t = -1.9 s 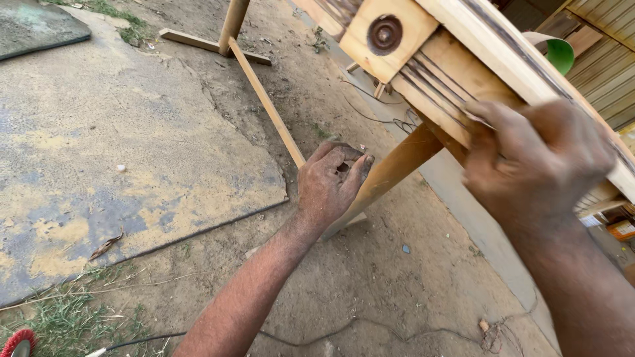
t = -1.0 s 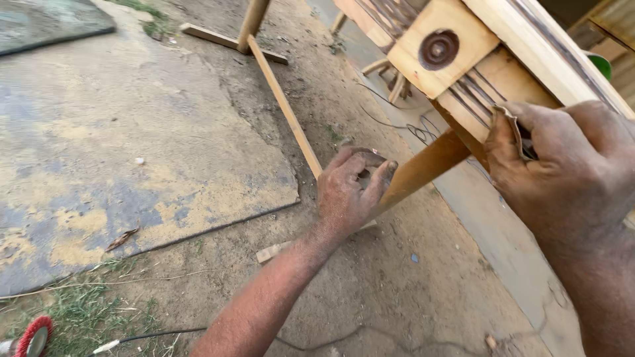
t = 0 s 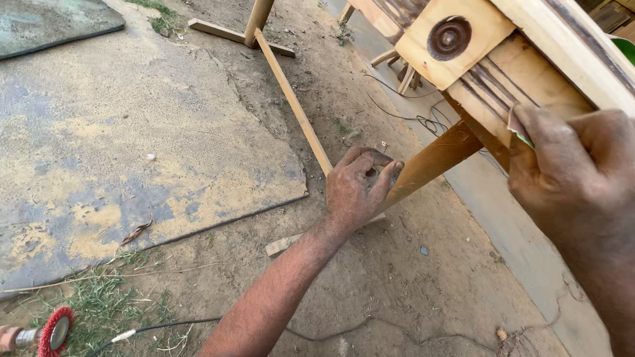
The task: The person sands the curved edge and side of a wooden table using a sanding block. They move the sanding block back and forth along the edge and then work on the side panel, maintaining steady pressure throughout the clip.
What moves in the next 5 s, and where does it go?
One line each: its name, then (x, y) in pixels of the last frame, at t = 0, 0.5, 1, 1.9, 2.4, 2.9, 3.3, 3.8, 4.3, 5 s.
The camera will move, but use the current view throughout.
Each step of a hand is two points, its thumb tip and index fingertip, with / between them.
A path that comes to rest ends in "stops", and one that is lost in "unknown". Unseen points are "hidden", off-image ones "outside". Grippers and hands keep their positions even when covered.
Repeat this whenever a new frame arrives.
folded brown sandpaper: (518, 127) (471, 85) (508, 102) (526, 109) (480, 75) (538, 131) (564, 138) (531, 105) (543, 125) (495, 94)
left hand: (400, 165)/(389, 164) (391, 154)/(382, 156) (400, 166)/(390, 166) (396, 158)/(386, 161) (400, 163)/(388, 163) (406, 172)/(393, 170) (384, 158)/(376, 160) (395, 168)/(387, 167) stops
right hand: (485, 89)/(498, 80) (494, 90)/(501, 85) (502, 105)/(519, 107) (490, 89)/(510, 82) (494, 79)/(512, 81) (525, 128)/(539, 117) (551, 145)/(567, 134) (515, 97)/(529, 81) (530, 126)/(542, 109) (483, 90)/(508, 92)

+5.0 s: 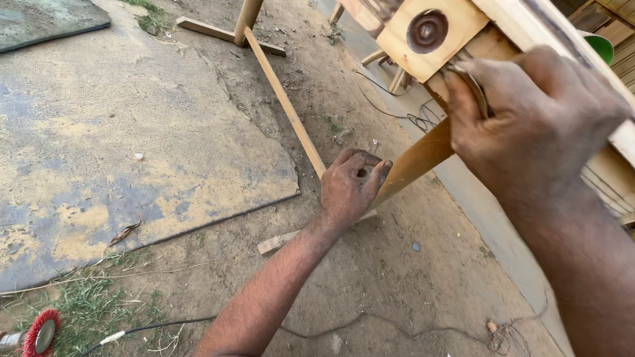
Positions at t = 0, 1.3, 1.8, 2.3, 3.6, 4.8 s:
folded brown sandpaper: (471, 87) (492, 113) (451, 83) (502, 121) (466, 98) (486, 110)
right hand: (460, 83)/(484, 85) (468, 103)/(489, 93) (463, 109)/(482, 100) (459, 100)/(475, 90) (469, 108)/(477, 95) (462, 98)/(473, 87)

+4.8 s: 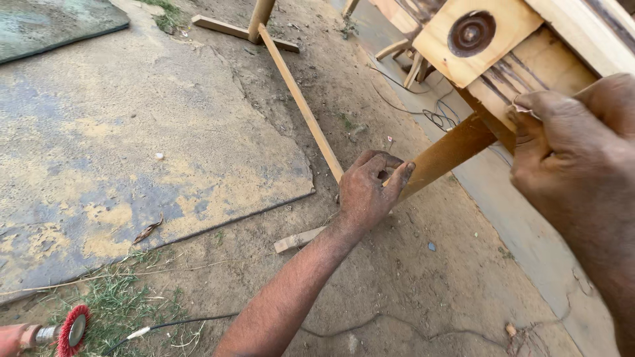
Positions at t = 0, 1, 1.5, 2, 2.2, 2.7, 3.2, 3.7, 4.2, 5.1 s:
folded brown sandpaper: (526, 112) (511, 97) (582, 154) (512, 91) (547, 122) (508, 90) (528, 113) (567, 149) (492, 99) (507, 96)
right hand: (498, 99)/(511, 88) (514, 120)/(540, 118) (562, 158)/(581, 145) (514, 102)/(518, 87) (517, 108)/(525, 103) (500, 96)/(521, 91) (512, 109)/(526, 106) (525, 120)/(527, 117) (482, 93)/(499, 91) (507, 104)/(523, 94)

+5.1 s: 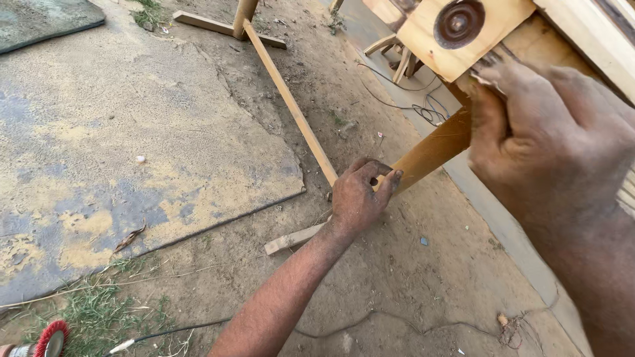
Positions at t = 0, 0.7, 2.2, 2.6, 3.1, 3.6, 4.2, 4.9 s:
folded brown sandpaper: (491, 89) (478, 74) (561, 169) (555, 170) (511, 303) (532, 263) (477, 153) (493, 164)
left hand: (395, 169)/(386, 171) (399, 172)/(388, 173) (393, 168)/(385, 171) (393, 175)/(386, 175) (465, 179)/(417, 104) (535, 262)/(523, 212) (449, 177)/(501, 187) (472, 169)/(516, 190)
right hand: (491, 97)/(506, 87) (492, 99)/(511, 92) (522, 140)/(542, 130) (541, 170)/(558, 165) (511, 292)/(513, 290) (560, 274)/(535, 258) (576, 288)/(543, 240) (558, 286)/(528, 252)

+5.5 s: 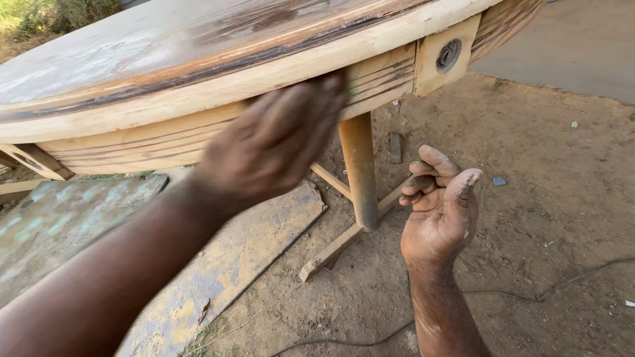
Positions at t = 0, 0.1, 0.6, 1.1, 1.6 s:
folded brown sandpaper: (313, 89) (350, 72) (351, 66) (409, 47) (403, 45)
left hand: (321, 101)/(350, 85) (371, 90)/(395, 65) (365, 96)/(373, 75) (381, 69)/(412, 45) (366, 79)/(385, 63)
right hand: (476, 179)/(428, 153) (471, 180)/(420, 154) (472, 189)/(416, 159) (464, 198)/(407, 168) (494, 193)/(430, 161)

